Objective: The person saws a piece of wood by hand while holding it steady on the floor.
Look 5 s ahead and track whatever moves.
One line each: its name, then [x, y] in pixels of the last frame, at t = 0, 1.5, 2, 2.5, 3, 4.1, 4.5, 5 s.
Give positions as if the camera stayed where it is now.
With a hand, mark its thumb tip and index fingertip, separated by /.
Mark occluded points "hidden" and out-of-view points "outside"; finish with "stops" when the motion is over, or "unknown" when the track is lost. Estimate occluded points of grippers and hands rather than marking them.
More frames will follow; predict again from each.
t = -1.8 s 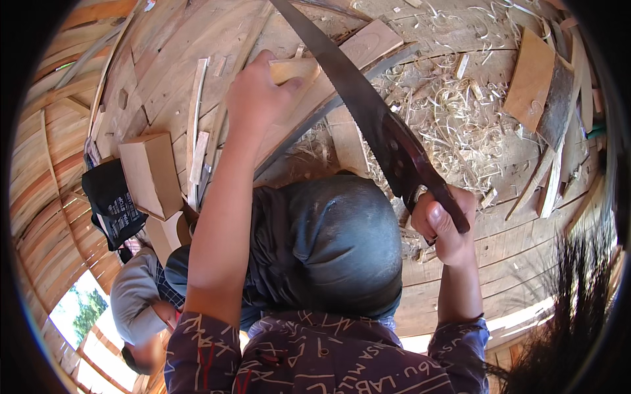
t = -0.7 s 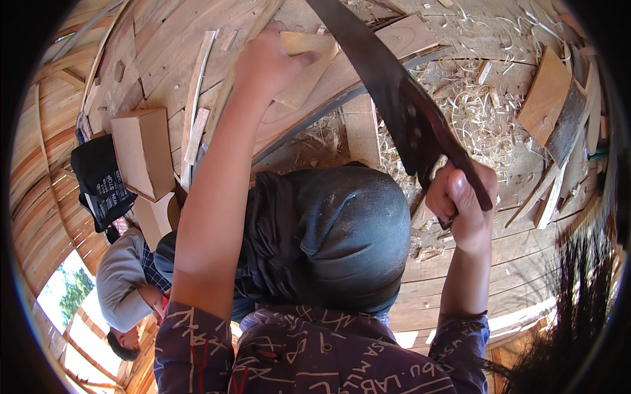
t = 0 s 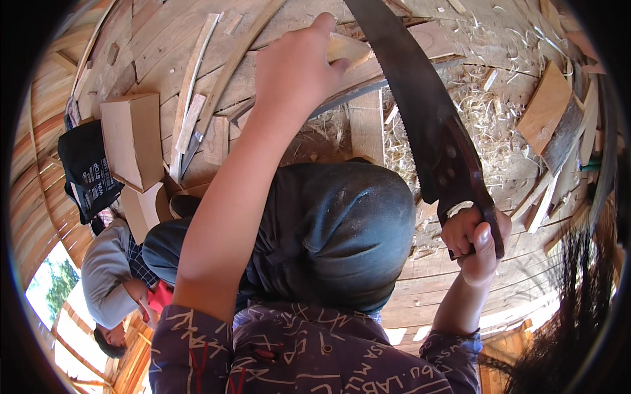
hand saw with dark handle: [432, 118] [448, 140] [453, 137] [445, 142] [446, 140] [424, 104] [461, 130] [477, 137]
small light wood block: [342, 54] [364, 66] [367, 61] [363, 58] [366, 58] [354, 52] stops
left hand: [345, 60]/[324, 34] [382, 94]/[342, 31] [376, 85]/[347, 35] [372, 78]/[340, 31] [374, 81]/[347, 32] [365, 73]/[327, 31] [369, 68]/[330, 30] [371, 71]/[331, 26]
right hand: [486, 227]/[469, 236] [473, 268]/[474, 265] [468, 284]/[477, 280] [440, 278]/[465, 278] [444, 289]/[462, 287] [432, 217]/[451, 231] [474, 264]/[482, 271] [492, 299]/[499, 290]

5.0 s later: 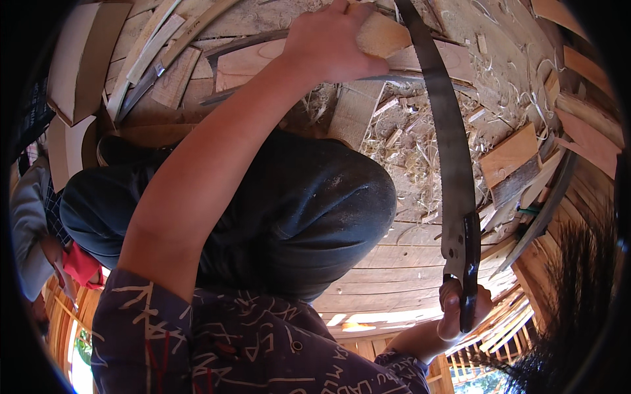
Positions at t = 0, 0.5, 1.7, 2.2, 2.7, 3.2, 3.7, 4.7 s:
hand saw with dark handle: [455, 158] [438, 129] [411, 116] [419, 144] [424, 151] [423, 154] [429, 153] [435, 165]
small light wood block: [380, 35] [373, 36] [343, 34] [346, 31] [348, 36] [346, 32] stops
left hand: [384, 61]/[363, 1] [380, 64]/[358, 6] [355, 58]/[328, 9] [351, 55]/[325, 5] [355, 62]/[332, 13] [350, 55]/[325, 7] [351, 46]/[318, 4] [353, 53]/[328, 6]
right hand: [442, 301]/[448, 293] [430, 244]/[433, 259] [408, 248]/[414, 251] [419, 280]/[418, 286] [416, 279]/[420, 289] [416, 294]/[418, 288] [425, 288]/[429, 292] [428, 299]/[430, 298]

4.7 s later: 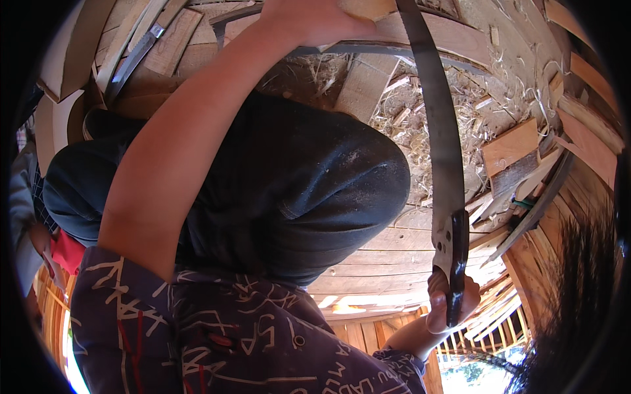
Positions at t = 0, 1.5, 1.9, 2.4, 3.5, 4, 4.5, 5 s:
hand saw with dark handle: [447, 153] [438, 143] [435, 101] [441, 146] [440, 132] [443, 160] [486, 170] [498, 83]
small light wood block: [369, 8] [379, 8] [385, 20] [373, 1] outside [402, 24] [393, 20] [399, 22]
left hand: [376, 31]/outside [388, 33]/outside [382, 41]/outside [388, 25]/outside [380, 21]/outside [404, 52]/outside [397, 46]/outside [396, 47]/outside
right hand: [434, 287]/[434, 286] [419, 275]/[419, 279] [422, 210]/[423, 229] [423, 293]/[422, 295] [424, 260]/[424, 267] [411, 285]/[414, 293] [486, 328]/[474, 333] [485, 191]/[466, 207]

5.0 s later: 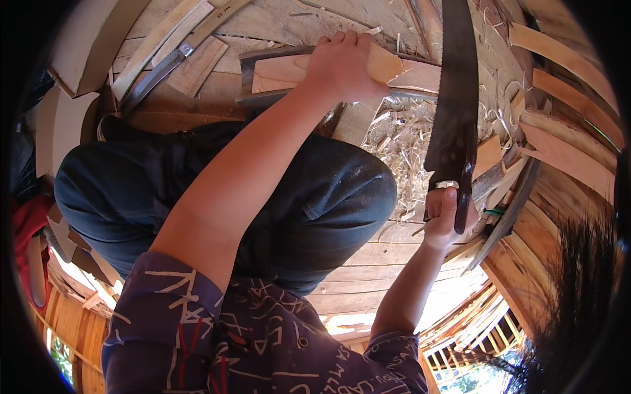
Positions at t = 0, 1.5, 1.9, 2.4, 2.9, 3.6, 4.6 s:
hand saw with dark handle: [456, 108] [421, 87] [420, 108] [421, 145] [424, 164] [425, 164] [421, 136]
left hand: [378, 85]/[364, 35] [374, 82]/[358, 36] [380, 94]/[375, 45] [385, 79]/[358, 35] [381, 75]/[354, 30] [381, 90]/[362, 39] [386, 79]/[358, 32]
right hand: [452, 188]/[440, 204] [433, 140]/[429, 163] [414, 170]/[409, 184] [420, 238]/[417, 258] [417, 266]/[420, 279] [425, 256]/[423, 267] [417, 214]/[420, 232]

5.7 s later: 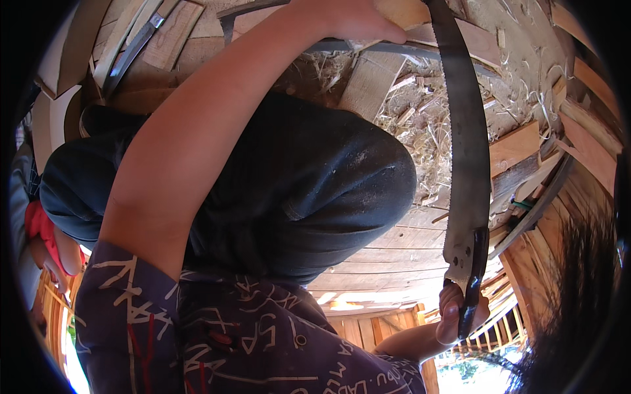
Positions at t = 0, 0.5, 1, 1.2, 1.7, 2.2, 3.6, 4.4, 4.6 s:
hand saw with dark handle: [469, 163] [454, 140] [406, 205] [282, 201] [64, 258] [97, 307] [128, 317] [118, 299] [114, 268]
small light wood block: [402, 12] outside outside hidden hidden outside outside outside hidden
left hand: [399, 37]/outside [391, 22]/outside unknown
right hand: [448, 303]/[446, 299] [435, 269]/[435, 272] [352, 362]/[374, 356] [286, 373]/[320, 377] [214, 380]/outside [219, 383]/outside [230, 382]/outside [224, 371]/[235, 390] [227, 379]/outside

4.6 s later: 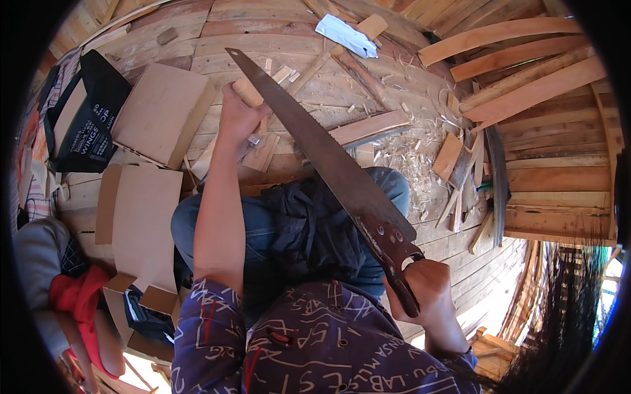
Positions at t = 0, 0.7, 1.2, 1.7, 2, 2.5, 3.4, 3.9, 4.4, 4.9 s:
hand saw with dark handle: [340, 175] [383, 189] [369, 173] [366, 147] [363, 140] [363, 140] [346, 143] [364, 144] [404, 137] [399, 144]
small light wood block: [249, 94] [270, 94] [277, 99] [323, 121] [327, 123] [321, 118] [293, 103] [316, 114] [369, 124] [360, 128]
left hand: [278, 106]/[243, 85] [287, 111]/[254, 77] [294, 118]/[259, 73] [336, 150]/[306, 86] [339, 149]/[305, 89] [340, 142]/[301, 82] [326, 123]/[275, 70] [331, 140]/[292, 82] [369, 141]/[354, 104] [369, 139]/[347, 112]
right hand: [389, 285]/[404, 289] [432, 297]/[448, 306] [421, 283]/[434, 290] [397, 244]/[410, 253] [388, 235]/[402, 245] [387, 235]/[400, 245] [374, 245]/[385, 252] [391, 237]/[402, 245] [423, 179]/[426, 189] [412, 176]/[419, 184]

